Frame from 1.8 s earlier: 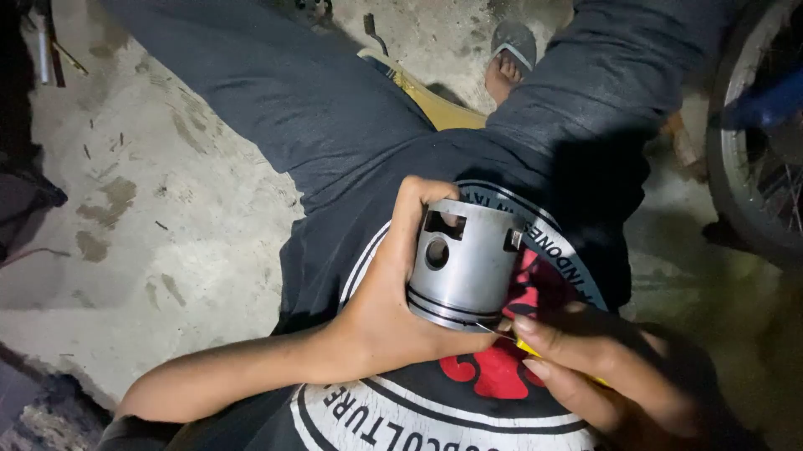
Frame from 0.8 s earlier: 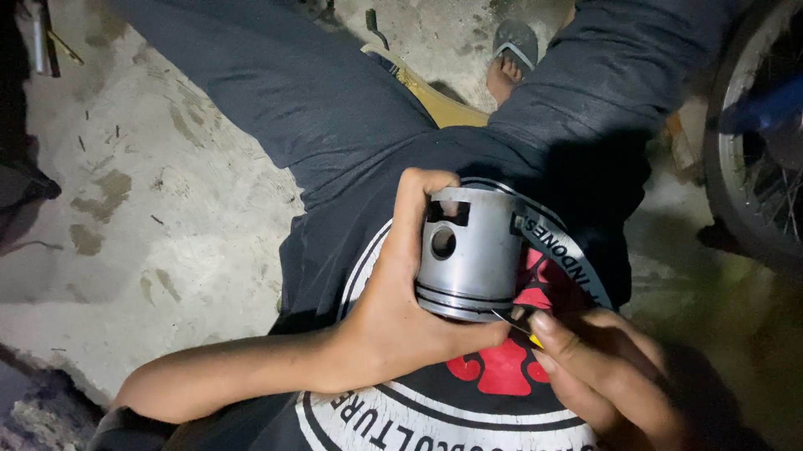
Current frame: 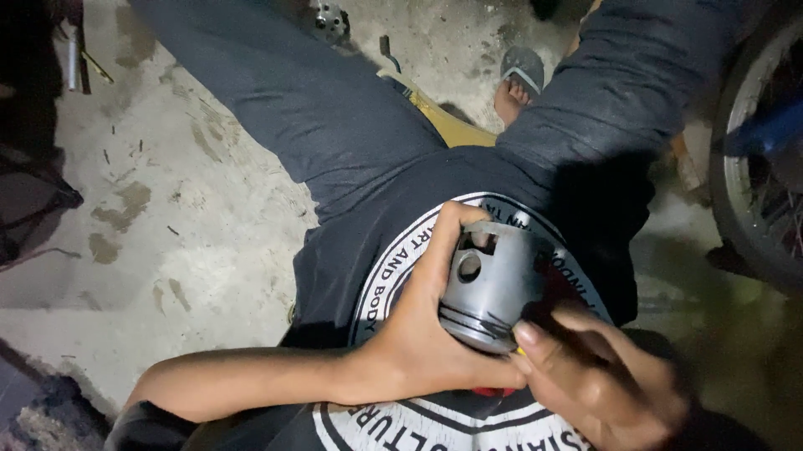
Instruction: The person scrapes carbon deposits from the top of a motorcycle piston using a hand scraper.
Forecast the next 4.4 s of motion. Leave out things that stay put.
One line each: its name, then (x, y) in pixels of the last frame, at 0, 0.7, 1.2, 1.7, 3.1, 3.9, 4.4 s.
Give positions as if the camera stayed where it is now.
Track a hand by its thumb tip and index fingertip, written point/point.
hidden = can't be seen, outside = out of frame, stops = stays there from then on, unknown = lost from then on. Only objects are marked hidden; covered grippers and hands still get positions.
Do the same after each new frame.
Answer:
yellow utility knife: (521, 351) (546, 370) (542, 363) (530, 353) (550, 371) (541, 361) (545, 354)
left hand: (526, 362)/(495, 229) (516, 358)/(483, 224) (516, 358)/(480, 215) (526, 360)/(498, 233) (517, 353)/(497, 231) (504, 319)/(486, 217) (491, 315)/(484, 210)
right hand: (527, 368)/(537, 333) (543, 381)/(552, 364) (542, 372)/(549, 348) (531, 357)/(536, 334) (545, 399)/(551, 385) (553, 374)/(538, 352) (554, 381)/(542, 339)

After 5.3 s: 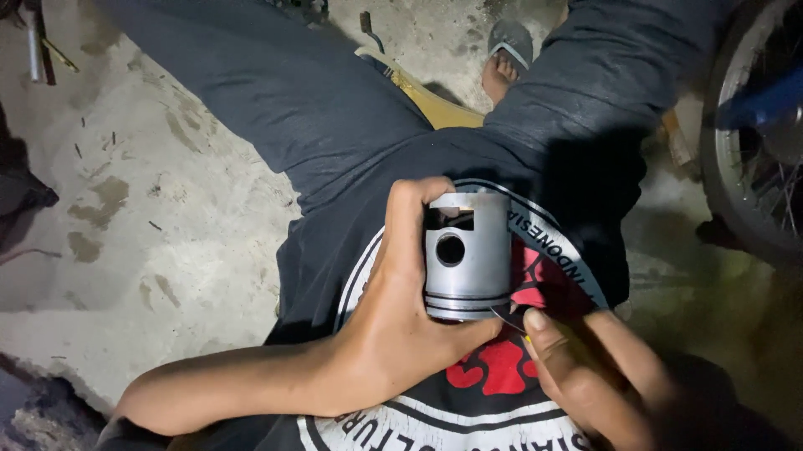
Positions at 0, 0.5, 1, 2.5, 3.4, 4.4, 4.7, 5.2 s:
silver motorcycle piston: (467, 257) (469, 260) (468, 270) (464, 258) (468, 259) (474, 260) (487, 267) (462, 255)
yellow utility knife: (540, 342) (555, 344) (564, 337) (554, 335) (557, 337) (560, 337) (524, 337) (585, 339)
left hand: (484, 310)/(450, 187) (473, 309)/(468, 195) (487, 328)/(471, 213) (470, 299)/(453, 191) (469, 302)/(461, 194) (478, 294)/(466, 192) (483, 316)/(483, 204) (508, 310)/(441, 180)
right hand: (533, 368)/(523, 345) (517, 364)/(510, 337) (546, 368)/(520, 323) (541, 389)/(538, 348) (532, 387)/(511, 349) (533, 375)/(511, 341) (511, 382)/(493, 335) (554, 365)/(551, 311)

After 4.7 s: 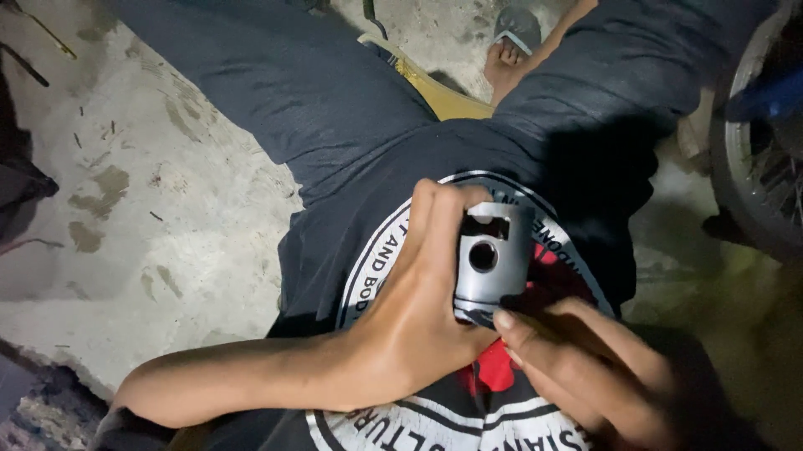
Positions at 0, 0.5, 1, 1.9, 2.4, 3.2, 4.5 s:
silver motorcycle piston: (492, 263) (469, 250) (510, 344) (514, 352) (509, 344) (517, 279) (525, 219)
yellow utility knife: (527, 333) (587, 336) (632, 304) (679, 270) (653, 261) (649, 276) (636, 206)
left hand: (487, 312)/(490, 199) (513, 306)/(450, 174) (476, 407)/(531, 280) (471, 450)/(538, 259) outside/(527, 242) (467, 386)/(553, 212) (423, 214)/(532, 221)
right hand: (513, 377)/(496, 330) (555, 361)/(554, 308) (665, 350)/(633, 320) (678, 302)/(674, 313) (648, 291)/(657, 223) (603, 305)/(652, 222) (601, 235)/(595, 143)

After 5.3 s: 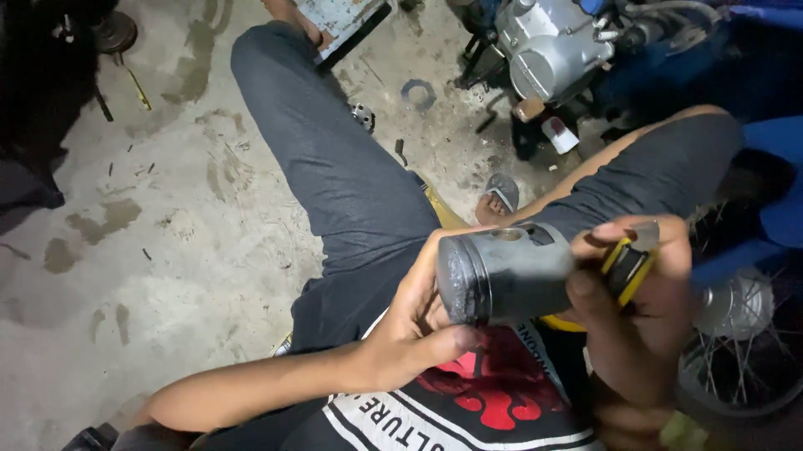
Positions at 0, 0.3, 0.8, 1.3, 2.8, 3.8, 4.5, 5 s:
silver motorcycle piston: (504, 272) (488, 256) (528, 238) (750, 258) (535, 237) (537, 228) (517, 224) (513, 221)
yellow utility knife: (624, 269) (613, 242) (669, 223) outside (630, 279) (589, 276) (574, 268) (571, 260)
left hand: (473, 342)/(492, 243) (445, 323)/(470, 218) (495, 305)/(508, 197) outside (563, 283)/(570, 107) (564, 288)/(556, 102) (543, 276)/(538, 123) (554, 272)/(523, 135)
right hand: (573, 275)/(604, 236) (555, 248)/(557, 247) (617, 239)/(657, 180) outside (630, 318)/(602, 226) (642, 336)/(601, 263) (627, 319)/(582, 233) (617, 295)/(577, 222)

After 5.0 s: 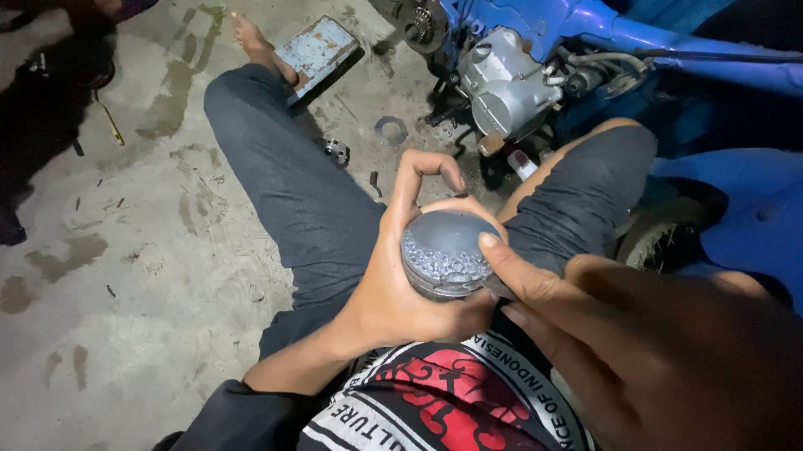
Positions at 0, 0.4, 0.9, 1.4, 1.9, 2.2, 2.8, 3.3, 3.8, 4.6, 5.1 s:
silver motorcycle piston: (450, 257) (446, 254) (443, 254) (454, 258) (442, 253) (437, 254) (446, 262) (444, 256) (439, 255) (440, 258) (435, 252)
yellow utility knife: (502, 289) (496, 278) (492, 275) (505, 286) (490, 274) (486, 270) (499, 282) (492, 271) (484, 264) (491, 272) (481, 265)
left hand: (487, 301)/(455, 185) (493, 282)/(450, 190) (481, 283)/(444, 196) (487, 296)/(464, 190) (479, 283)/(440, 201) (481, 282)/(431, 201) (484, 294)/(456, 197) (480, 281)/(452, 197) (472, 274)/(445, 197) (473, 283)/(448, 197) (468, 275)/(440, 194)
right hand: (542, 319)/(504, 257) (532, 310)/(493, 250) (521, 302)/(488, 245) (553, 314)/(506, 253) (533, 295)/(486, 245) (525, 295)/(482, 243) (540, 303)/(495, 250) (531, 296)/(490, 243) (518, 289)/(476, 231) (531, 297)/(488, 249) (517, 285)/(478, 229)

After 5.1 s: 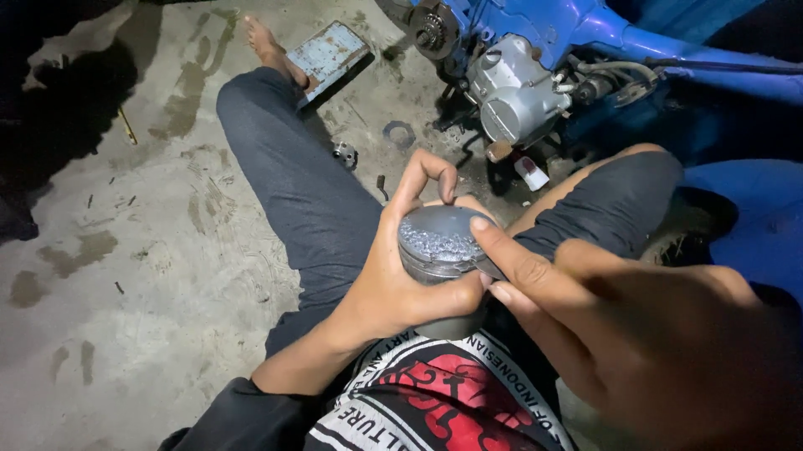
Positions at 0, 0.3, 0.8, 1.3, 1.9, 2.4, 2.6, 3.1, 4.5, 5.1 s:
yellow utility knife: (491, 269) (481, 267) (494, 275) (484, 272) (490, 274) (488, 272) (484, 272) (499, 287) (492, 277) (482, 276)
left hand: (478, 279)/(452, 198) (470, 276)/(443, 193) (478, 282)/(446, 193) (473, 280)/(436, 197) (475, 281)/(437, 188) (476, 279)/(434, 194) (473, 280)/(434, 195) (484, 293)/(443, 194) (482, 284)/(427, 199) (482, 283)/(420, 199)
right hand: (526, 291)/(489, 233) (516, 290)/(482, 233) (534, 307)/(484, 242) (515, 293)/(483, 238) (525, 311)/(481, 241) (521, 294)/(487, 234) (516, 290)/(483, 238) (544, 316)/(491, 247) (518, 291)/(485, 244) (514, 290)/(482, 241)

